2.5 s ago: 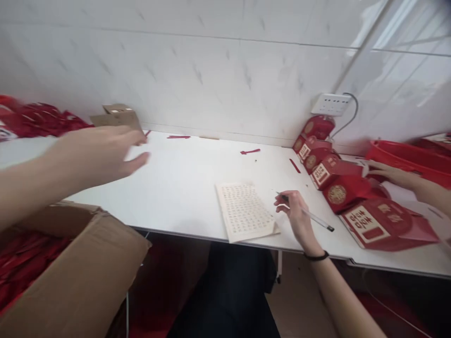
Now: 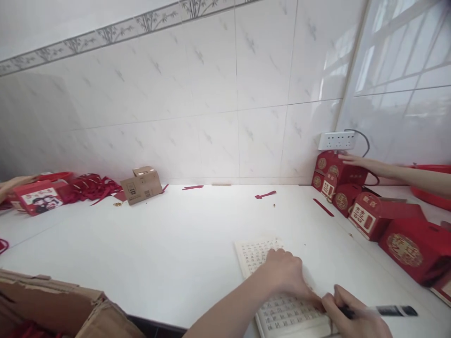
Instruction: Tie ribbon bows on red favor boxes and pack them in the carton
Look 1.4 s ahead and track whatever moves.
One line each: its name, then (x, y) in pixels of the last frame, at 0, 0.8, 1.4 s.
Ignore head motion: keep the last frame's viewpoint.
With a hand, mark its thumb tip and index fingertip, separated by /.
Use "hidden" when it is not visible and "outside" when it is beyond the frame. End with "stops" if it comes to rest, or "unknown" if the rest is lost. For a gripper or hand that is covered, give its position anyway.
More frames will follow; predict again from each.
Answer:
clear pen with black cap: (368, 312) (318, 223) (303, 222)
left hand: (320, 306)/(299, 284) (283, 242)/(282, 247) (281, 241)/(282, 247)
right hand: (323, 293)/(343, 315) (310, 206)/(305, 210) (306, 214)/(297, 208)

